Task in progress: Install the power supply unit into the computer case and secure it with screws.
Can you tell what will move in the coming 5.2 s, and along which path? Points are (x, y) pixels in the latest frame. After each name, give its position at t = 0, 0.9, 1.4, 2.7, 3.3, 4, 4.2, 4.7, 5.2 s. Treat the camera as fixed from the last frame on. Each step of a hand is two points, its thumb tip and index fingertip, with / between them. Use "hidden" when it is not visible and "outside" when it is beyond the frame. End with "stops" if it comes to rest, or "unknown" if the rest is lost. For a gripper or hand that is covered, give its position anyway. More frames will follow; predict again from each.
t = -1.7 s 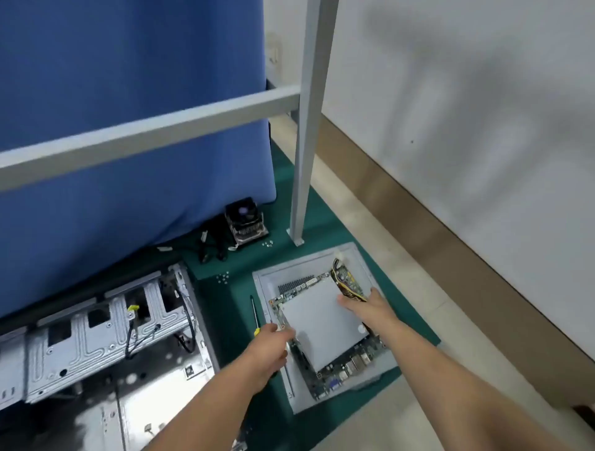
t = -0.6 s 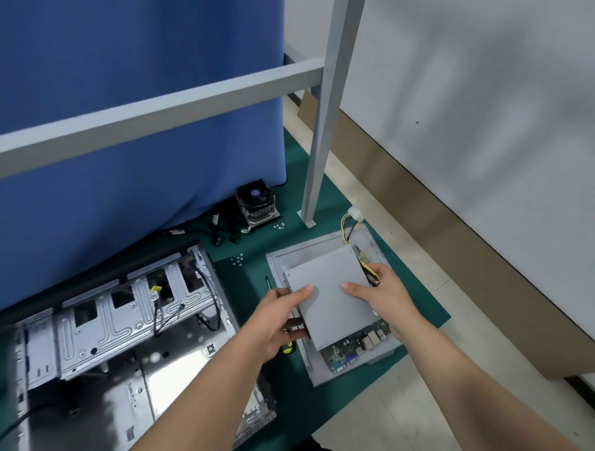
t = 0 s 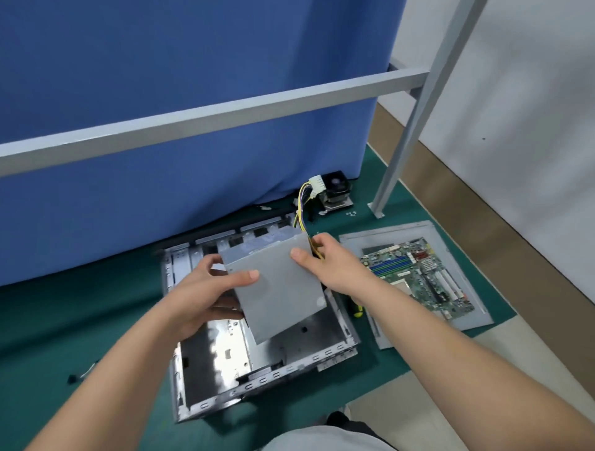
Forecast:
gray power supply unit: (276, 285) (248, 316) (248, 315) (245, 326) (213, 338) (211, 342) (214, 345) (217, 362) (218, 364)
left hand: (257, 283)/(236, 260) (245, 348)/(210, 319) (251, 351)/(214, 316) (180, 307)/(173, 283) (176, 289)/(176, 267) stops
right hand: (290, 248)/(303, 248) (266, 282)/(284, 300) (270, 288)/(281, 306) (235, 373)/(247, 316) (223, 376)/(215, 329) (191, 361)/(200, 318) (187, 345)/(196, 307) (194, 343)/(199, 328) (181, 342)/(203, 330)

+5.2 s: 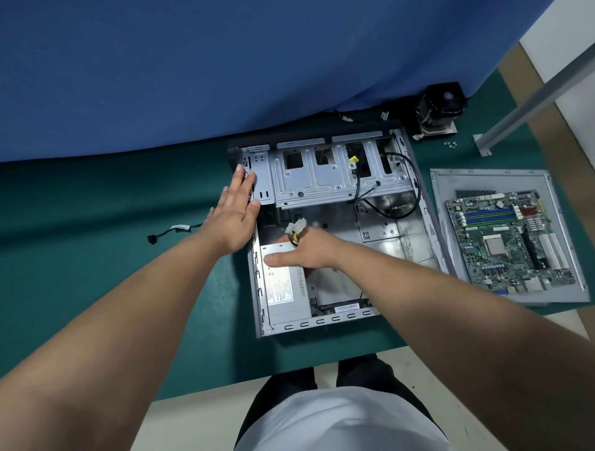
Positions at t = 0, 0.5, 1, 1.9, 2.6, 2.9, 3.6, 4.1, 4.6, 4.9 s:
left hand: (256, 201)/(253, 175) (256, 201)/(253, 175) (262, 204)/(259, 180) (309, 257)/(296, 246) (327, 214)/(321, 213) (391, 158)/(387, 134) (397, 148)/(387, 119) (399, 147)/(389, 118) (441, 157)/(447, 152) (449, 165)/(450, 161)
right hand: (264, 260)/(278, 249) (264, 252)/(276, 252) (289, 248)/(289, 244) (328, 338)/(349, 306) (400, 221)/(394, 214) (472, 170)/(472, 167) (458, 146)/(454, 144) (454, 150)/(450, 152) (436, 165)/(436, 162) (441, 168)/(441, 164)

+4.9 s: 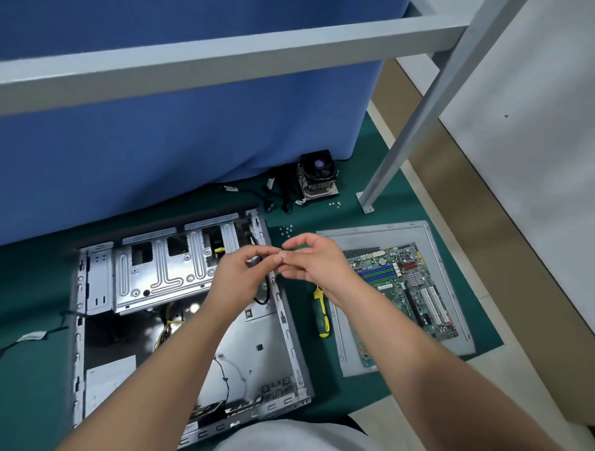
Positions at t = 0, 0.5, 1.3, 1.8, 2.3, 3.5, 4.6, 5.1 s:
yellow and green screwdriver: (320, 302) (320, 302) (318, 293) (289, 302) (284, 308) outside outside outside
small silver screw: (281, 252) (279, 260) (268, 265) (231, 273) (222, 281) outside outside outside
left hand: (280, 256)/(281, 251) (275, 260)/(278, 261) (258, 266)/(262, 263) (232, 272)/(237, 267) (227, 285)/(234, 275) outside outside outside
right hand: (280, 256)/(285, 248) (290, 253)/(288, 244) (318, 299)/(320, 285) (294, 306)/(285, 294) (288, 309)/(280, 297) outside outside outside

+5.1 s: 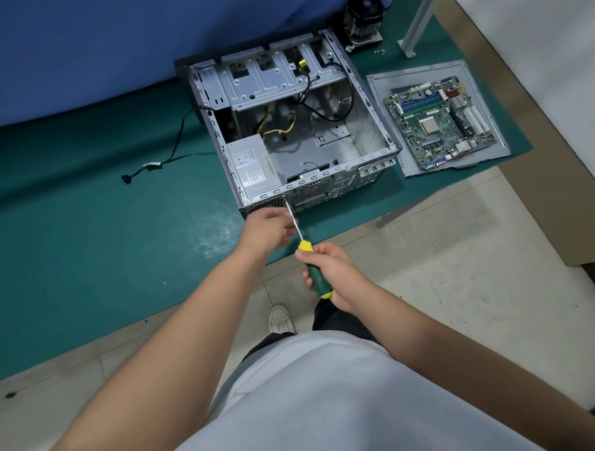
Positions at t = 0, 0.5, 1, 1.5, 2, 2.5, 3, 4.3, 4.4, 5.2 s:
yellow and green screwdriver: (307, 248) (309, 247) (309, 246) (310, 246) (307, 244) (306, 245) (310, 243) (310, 244) (310, 245) (409, 86)
left hand: (288, 219)/(290, 215) (307, 220)/(295, 219) (297, 225)/(291, 209) (296, 223)/(285, 205) (296, 218)/(284, 205) (264, 202)/(265, 167) (263, 200)/(266, 166) (265, 203)/(267, 169) (269, 202)/(268, 169) (329, 90)/(326, 76)
right hand: (295, 250)/(304, 255) (301, 250)/(306, 256) (307, 244)/(306, 256) (313, 243)/(298, 256) (309, 238)/(297, 254) (309, 237)/(301, 257) (306, 238)/(303, 255) (306, 239)/(304, 256) (311, 238)/(307, 256) (394, 92)/(403, 98)

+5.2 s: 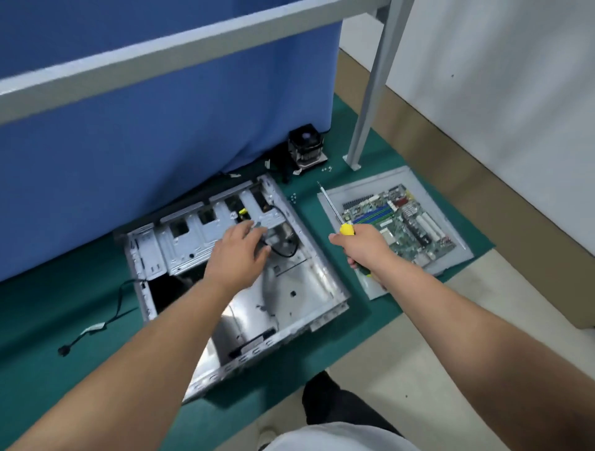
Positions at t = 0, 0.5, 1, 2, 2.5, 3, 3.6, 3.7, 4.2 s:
yellow and green screwdriver: (347, 230) (345, 175) (326, 165) (333, 178) (299, 269) (266, 358) (230, 419) (226, 416) (236, 422)
small silver screw: hidden hidden hidden hidden (271, 282) (229, 379) (176, 376) (162, 378) (166, 392)
left hand: (267, 243)/(265, 225) (276, 211)/(271, 188) (274, 214)/(269, 190) (276, 211)/(272, 189) (266, 285)/(271, 278) (221, 391)/(229, 382) (175, 370)/(173, 369) (167, 377)/(168, 372) (169, 396)/(175, 381)
right hand: (333, 235)/(343, 243) (334, 181)/(335, 183) (325, 167)/(323, 169) (319, 189)/(318, 185) (269, 286)/(275, 279) (226, 384)/(241, 369) (228, 431)/(231, 422) (231, 420)/(234, 421) (249, 429)/(249, 423)

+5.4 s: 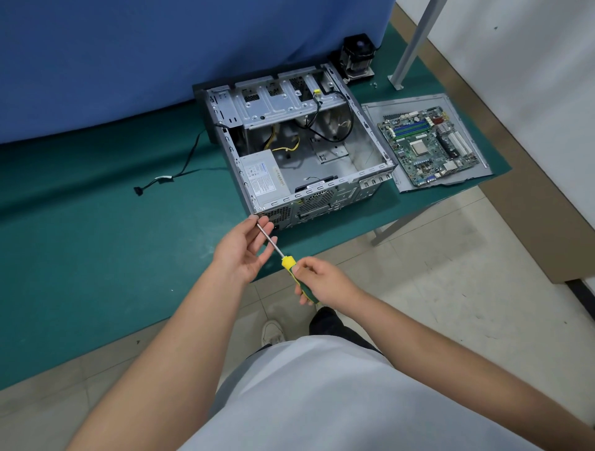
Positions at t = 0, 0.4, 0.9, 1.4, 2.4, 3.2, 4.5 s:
left hand: (260, 220)/(262, 219) (268, 224)/(271, 222) (267, 220)/(270, 219) (269, 226)/(270, 221) (252, 228)/(250, 213) (284, 238)/(279, 231) (277, 235)/(265, 222)
right hand: (294, 267)/(293, 277) (293, 273)/(290, 282) (289, 270)/(284, 278) (289, 269)/(276, 279) (287, 257)/(275, 275) (287, 271)/(280, 282) (289, 259)/(275, 274)

